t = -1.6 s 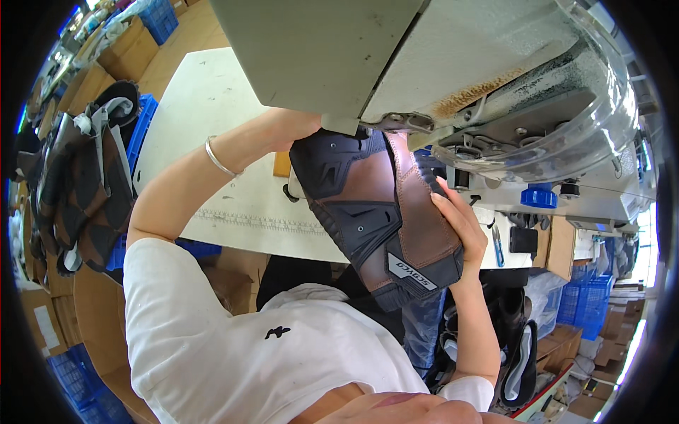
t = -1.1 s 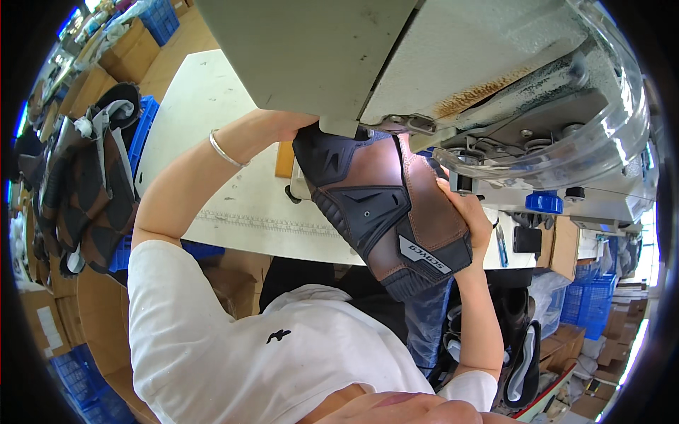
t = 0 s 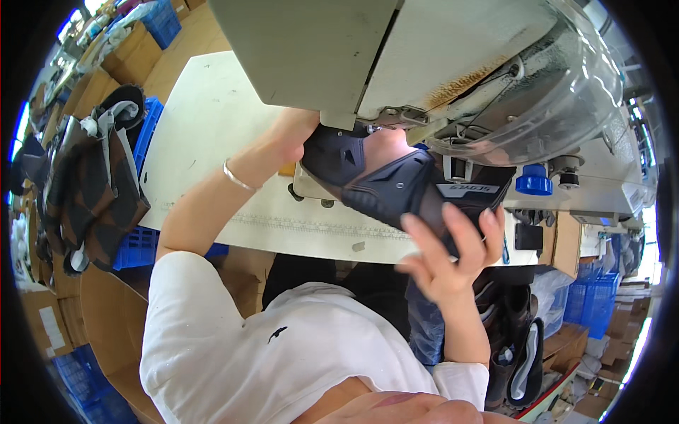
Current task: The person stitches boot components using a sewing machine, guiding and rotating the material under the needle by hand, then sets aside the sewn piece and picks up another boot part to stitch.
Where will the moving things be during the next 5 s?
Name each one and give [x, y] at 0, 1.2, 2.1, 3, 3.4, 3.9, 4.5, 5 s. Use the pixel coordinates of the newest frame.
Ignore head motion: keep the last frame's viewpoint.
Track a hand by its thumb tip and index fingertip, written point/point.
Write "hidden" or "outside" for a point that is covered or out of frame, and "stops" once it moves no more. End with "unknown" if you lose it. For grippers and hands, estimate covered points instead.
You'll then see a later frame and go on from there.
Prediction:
brown and black boot upper: [398, 182] [394, 162] [390, 161] [355, 171] [350, 170] [351, 171] [337, 151] [329, 152]
left hand: [340, 93]/[351, 95] [327, 120]/[341, 124] [328, 117]/[341, 124] [336, 153]/[341, 137] [338, 150]/[343, 139] [340, 147]/[343, 138] [329, 181]/[347, 151] [327, 174]/[342, 151]
right hand: [413, 249]/[412, 230] [474, 179]/[470, 174] [475, 169]/[474, 162] [462, 102]/[465, 97] [331, 192]/[329, 187] [347, 185]/[346, 188] [413, 166]/[409, 170] [418, 163]/[419, 174]

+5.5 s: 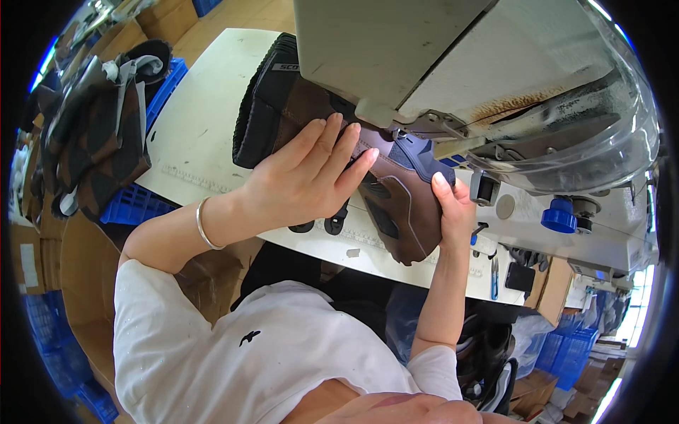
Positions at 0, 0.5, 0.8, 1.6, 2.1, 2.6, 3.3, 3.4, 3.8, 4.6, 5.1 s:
brown and black boot upper: [350, 143] [362, 149] [373, 155] [377, 158] [377, 164] [380, 158] [385, 153] [384, 153] [386, 152] [396, 147] [309, 120]
left hand: [347, 168]/[362, 145] [346, 147]/[379, 136] [343, 128]/[360, 124] [344, 215]/[367, 210] [350, 218]/[375, 205] [352, 197]/[387, 192] [356, 175]/[386, 171] [350, 169]/[379, 166] [335, 154]/[372, 162] [348, 137]/[379, 139] [295, 186]/[314, 167]
right hand: [433, 184]/[433, 197] [422, 185]/[417, 188] [412, 188]/[403, 200] [428, 180]/[422, 156] [437, 182]/[432, 156] [443, 183]/[434, 158] [439, 169]/[437, 164] [438, 175]/[436, 164] [443, 188]/[444, 166] [441, 171]/[439, 170] [338, 135]/[328, 126]

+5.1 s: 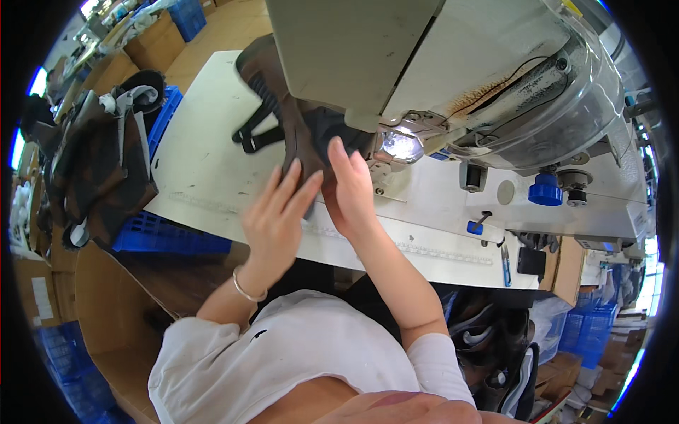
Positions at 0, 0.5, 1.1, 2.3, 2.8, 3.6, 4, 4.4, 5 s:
brown and black boot upper: [306, 132] [293, 175] [298, 164] [325, 153] [336, 149] [273, 201] [287, 218] [279, 254] [295, 246]
left hand: [299, 197]/[315, 177] [249, 198]/[282, 162] [270, 191]/[293, 170] [270, 147]/[303, 120] [286, 118]/[311, 83] [245, 239]/[248, 215] [259, 251]/[267, 233] [276, 166]/[289, 131] [298, 234]/[289, 200]
right hand: [334, 144]/[324, 136] [343, 196]/[335, 193] [360, 200]/[346, 196] [361, 220]/[350, 220] [370, 157]/[359, 162] [325, 218]/[359, 192] [331, 236]/[343, 219] [304, 258]/[322, 246] [319, 235]/[322, 221]

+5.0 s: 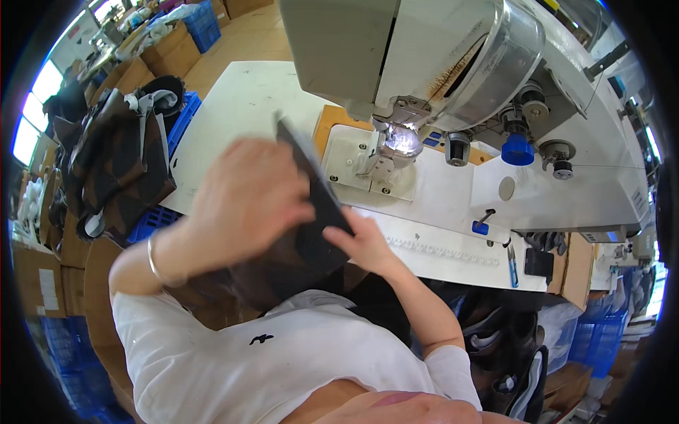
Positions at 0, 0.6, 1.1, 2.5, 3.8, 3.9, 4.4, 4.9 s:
brown and black boot upper: [302, 238] [300, 183] [302, 178] [326, 132] [64, 222] [56, 205] hidden hidden
brown and black boot upper: hidden hidden hidden hidden hidden hidden [95, 124] [191, 172]
left hand: [303, 223]/[295, 190] [293, 212]/[315, 191] [293, 208]/[315, 189] [310, 147]/[327, 126] [70, 225]/[54, 216] [63, 200]/[52, 200] [53, 146]/[54, 147] [122, 206]/[97, 192]
right hand: [326, 231]/[329, 219] [368, 186]/[364, 174] [368, 187]/[366, 175] [398, 185]/[394, 180] [256, 309]/[232, 333] [269, 310]/[243, 331] [310, 272]/[274, 276] [264, 206]/[270, 196]

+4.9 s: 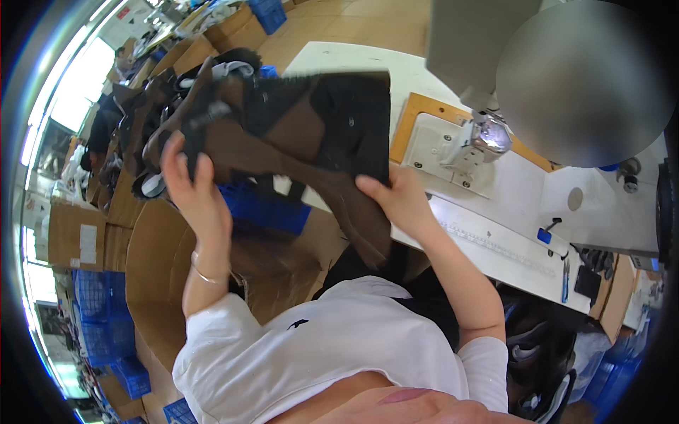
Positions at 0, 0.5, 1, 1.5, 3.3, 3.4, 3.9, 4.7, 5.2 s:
brown and black boot upper: [292, 132] [384, 219] [389, 238] [406, 226] [423, 220] [424, 220] [425, 224] [439, 220] [470, 220]
left hand: [205, 155]/[177, 137] [413, 189]/[425, 182] [414, 203]/[420, 197] [442, 208]/[424, 197] [465, 142]/[461, 132] [465, 141]/[461, 130] [465, 143]/[466, 137] [463, 137]/[464, 127] [464, 147]/[471, 164]
right hand: [361, 179]/[364, 171] [438, 227]/[453, 216] [433, 272]/[453, 257] [464, 218]/[479, 210] [490, 161]/[487, 156] [493, 162]/[490, 158] [503, 163]/[500, 158] [514, 168]/[518, 158] [502, 271]/[514, 240]

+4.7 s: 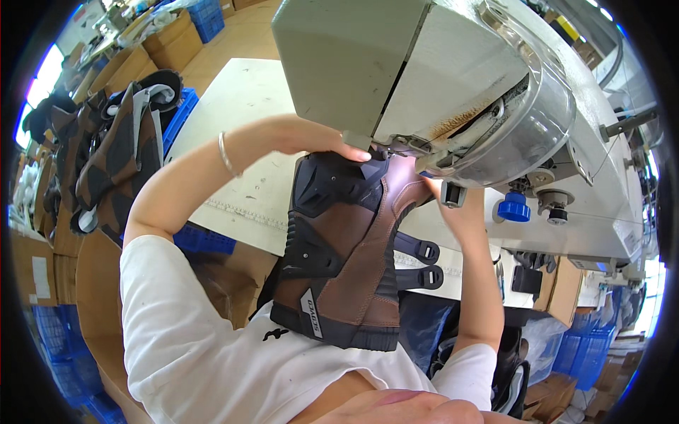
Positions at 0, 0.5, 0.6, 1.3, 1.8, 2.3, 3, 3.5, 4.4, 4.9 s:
brown and black boot upper: [348, 246] [374, 250] [376, 251] [352, 241] [340, 242] [346, 242] [347, 245] [342, 246] [336, 237] [333, 234]
left hand: [365, 160]/[371, 146] [369, 169]/[381, 183] [370, 169]/[382, 183] [371, 170]/[374, 160] [369, 163]/[387, 144] [367, 164]/[378, 165] [369, 171]/[374, 178] [375, 173]/[382, 164] [366, 174]/[384, 145] [362, 173]/[386, 139]
right hand: [431, 183]/[437, 171] [407, 304]/[416, 274] [409, 307]/[415, 274] [373, 304]/[373, 278] [387, 306]/[387, 235] [401, 235]/[382, 196] [403, 232]/[375, 207] [402, 224]/[377, 202] [355, 318]/[351, 279] [346, 315]/[343, 276]

